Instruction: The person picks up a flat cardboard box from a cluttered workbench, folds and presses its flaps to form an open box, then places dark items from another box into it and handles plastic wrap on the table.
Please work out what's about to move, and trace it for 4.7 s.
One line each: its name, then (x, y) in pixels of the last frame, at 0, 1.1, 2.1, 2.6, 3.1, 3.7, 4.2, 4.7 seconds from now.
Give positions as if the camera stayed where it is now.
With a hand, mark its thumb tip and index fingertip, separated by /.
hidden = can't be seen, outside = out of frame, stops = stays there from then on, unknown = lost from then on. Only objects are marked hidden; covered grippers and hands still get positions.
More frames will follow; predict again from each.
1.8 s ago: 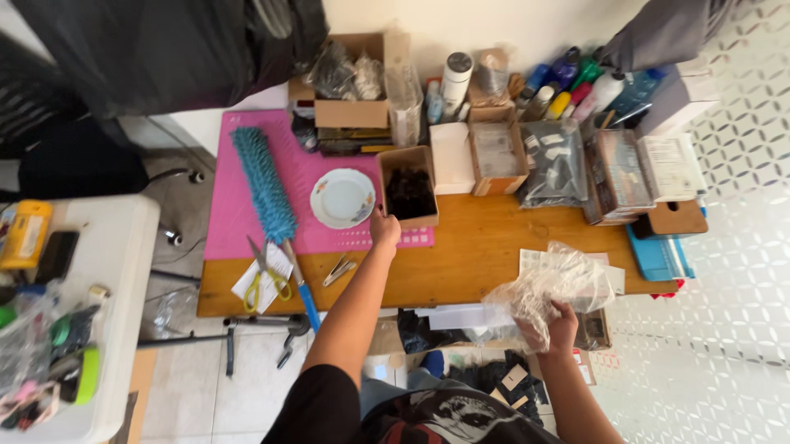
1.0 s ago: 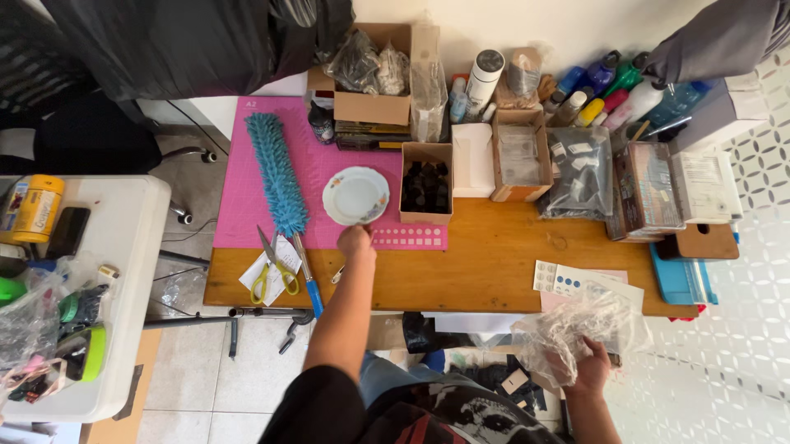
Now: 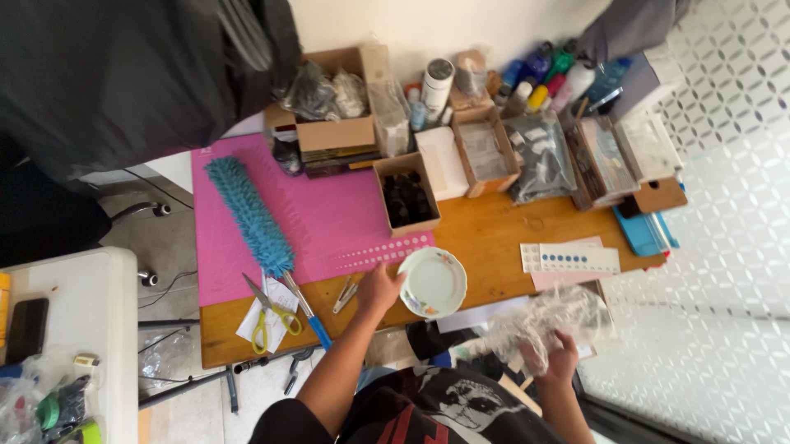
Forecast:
small cardboard box of dark items: (406, 195) (362, 196) (358, 188) (359, 201) (390, 187) (397, 184) stops
crumpled clear plastic bag: (543, 326) (554, 343) (567, 315) (545, 277) (520, 241) (502, 233) stops
left hand: (409, 267)/(384, 258) (338, 204)/(333, 190) (336, 201)/(331, 200) (340, 214)/(337, 213) (359, 194)/(360, 202) (375, 119)/(362, 106) (370, 115)/(360, 115) (373, 119)/(367, 121)
right hand: (558, 319)/(533, 302) (570, 343)/(549, 324) (574, 311)/(550, 298) (550, 273)/(532, 266) (502, 236)/(553, 254) (474, 240)/(484, 233) (466, 243)/(467, 247) (463, 243)/(473, 234)

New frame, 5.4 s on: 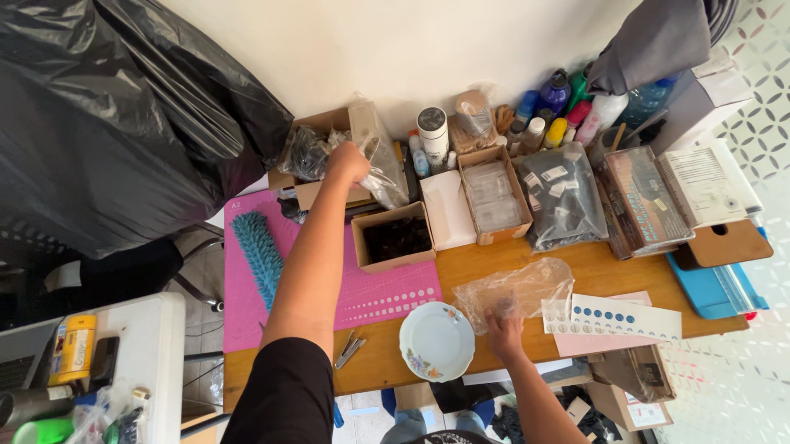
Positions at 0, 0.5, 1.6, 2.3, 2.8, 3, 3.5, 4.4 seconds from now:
small cardboard box of dark items: (394, 237) (394, 237) (441, 208) (441, 195) (443, 198) (441, 198) (442, 195) (418, 230)
left hand: (363, 168)/(362, 166) (384, 205)/(337, 197) (420, 168)/(429, 141) (426, 202)/(419, 200) (423, 184)/(412, 185) (450, 260)/(420, 219) (463, 240)/(428, 209) (401, 264)/(411, 264)
right hand: (480, 299)/(496, 284) (483, 298)/(509, 276) (527, 322)/(541, 314) (521, 304)/(531, 300) (460, 239)/(472, 203) (471, 229)/(470, 203) (475, 233)/(478, 203) (466, 229)/(445, 219)

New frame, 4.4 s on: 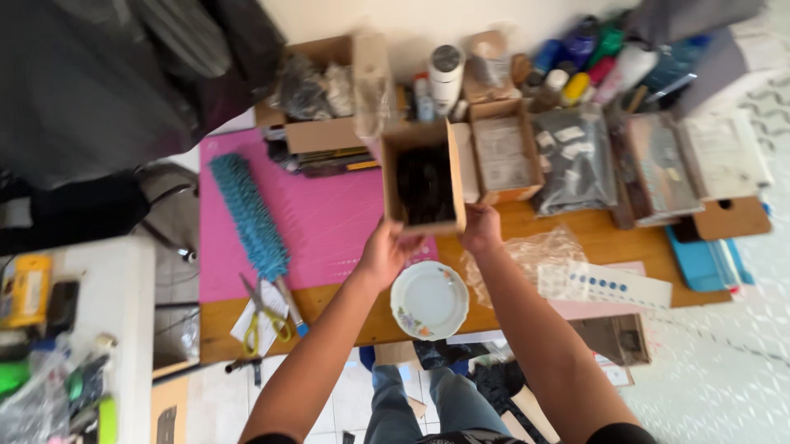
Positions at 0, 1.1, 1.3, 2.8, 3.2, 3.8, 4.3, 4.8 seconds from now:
small cardboard box of dark items: (423, 179) (399, 201) (402, 204) (402, 204) (401, 200) stops
blue microfiber duster: (257, 234) (257, 234) (257, 234) (245, 268) (238, 263) (266, 225) (269, 224) (256, 206)
left hand: (400, 216)/(409, 217) (412, 218)/(415, 221) (415, 276)/(405, 265) (311, 327)/(310, 339) (297, 348)/(292, 357) (325, 315)/(313, 316) (332, 319)/(320, 319) (401, 151)/(381, 145)
right hand: (471, 184)/(449, 172) (456, 314)/(460, 300) (453, 316)/(456, 300) (435, 228)/(439, 225) (442, 205)/(448, 201) (443, 207)/(441, 207) (459, 244)/(486, 242) (454, 269)/(513, 264)

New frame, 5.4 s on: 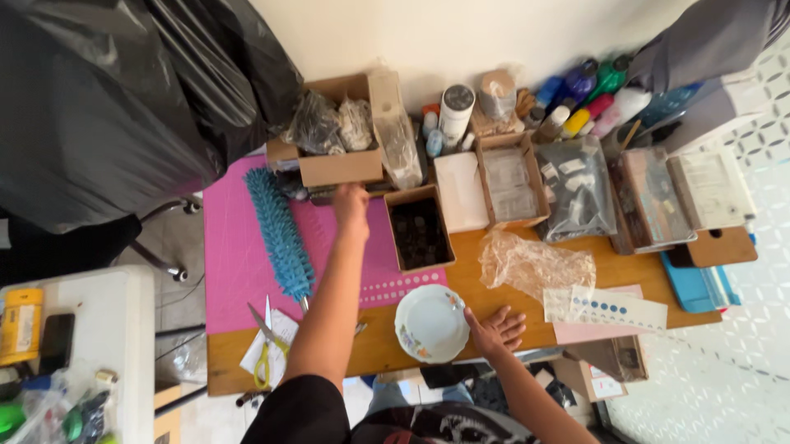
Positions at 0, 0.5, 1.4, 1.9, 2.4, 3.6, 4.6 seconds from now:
blue microfiber duster: (284, 250) (284, 250) (284, 250) (284, 250) (284, 250) (273, 263) (313, 275)
left hand: (369, 182)/(355, 161) (358, 150)/(335, 127) (346, 175)/(344, 163) (347, 172)/(343, 164) (317, 172)/(308, 166) (333, 317)/(314, 311) (276, 325)/(282, 302)

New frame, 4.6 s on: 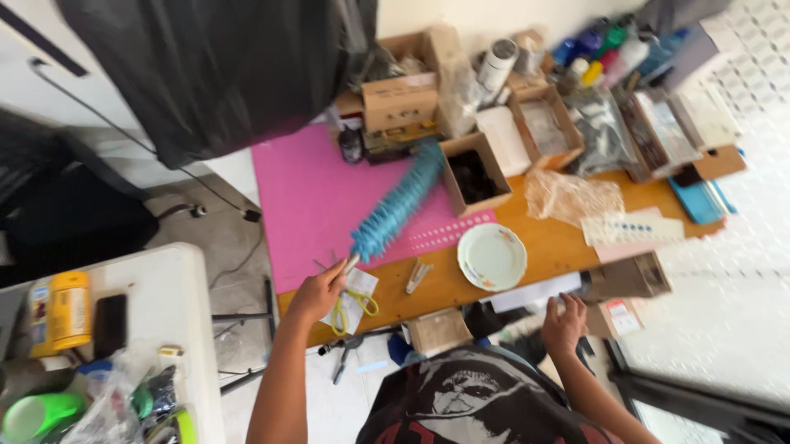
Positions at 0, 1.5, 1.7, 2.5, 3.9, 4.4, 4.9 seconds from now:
white floral plate: (491, 257) (491, 257) (491, 257) (491, 257) (491, 257) (489, 258) (518, 253)
crumpled clear plastic bag: (573, 199) (570, 202) (542, 216) (465, 242) (424, 262) (421, 256) (413, 246)
blue microfiber duster: (389, 216) (341, 307) (344, 293) (272, 295) (303, 241) stops
left hand: (343, 280)/(342, 261) (371, 391)/(357, 382) (371, 379)/(357, 369) (298, 362)/(280, 355) (361, 302)/(344, 291) (409, 281)/(406, 291) (402, 273)/(397, 268)
right hand: (551, 291)/(562, 285) (529, 223)/(559, 188) (533, 232)/(540, 204) (471, 197)/(446, 204) (508, 274)/(504, 276) (505, 270)/(498, 267) (532, 269)/(526, 268)

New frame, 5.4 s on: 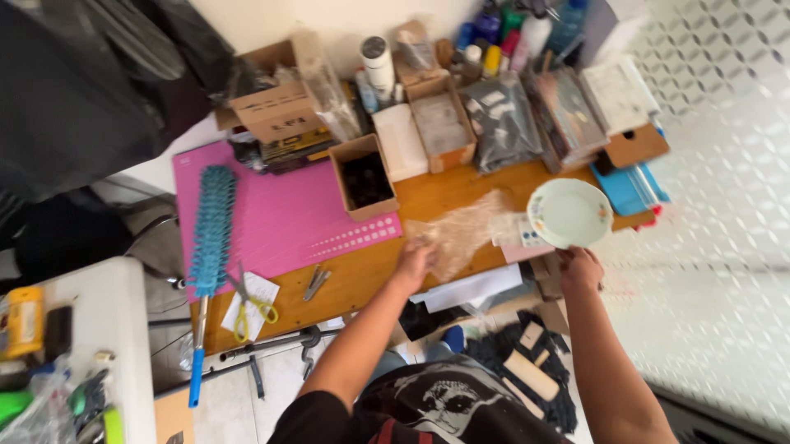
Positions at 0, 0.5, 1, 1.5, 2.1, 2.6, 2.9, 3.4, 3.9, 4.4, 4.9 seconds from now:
small cardboard box of dark items: (364, 178) (364, 178) (364, 178) (364, 178) (364, 178) (364, 178) (363, 178) (353, 201) (351, 204) (385, 149) (394, 147)
white floral plate: (569, 215) (558, 211) stops
left hand: (446, 228)/(439, 228) (367, 274)/(349, 268) (308, 298)/(306, 296) (244, 300)/(227, 291) (285, 282)/(269, 266) (359, 226)/(350, 220) (359, 208)/(362, 207) (335, 243)/(344, 237) (338, 246)/(345, 246) (373, 185)/(379, 184) (382, 182)/(377, 180)
right hand: (569, 234)/(573, 229) (551, 230)/(551, 227) (456, 240)/(484, 218) (430, 239)/(462, 210) (377, 210)/(426, 192) (400, 178)/(412, 183) (432, 153)/(454, 161) (431, 151)/(433, 160) (423, 155)/(421, 167) (436, 141)/(428, 147) (439, 139)/(438, 155)

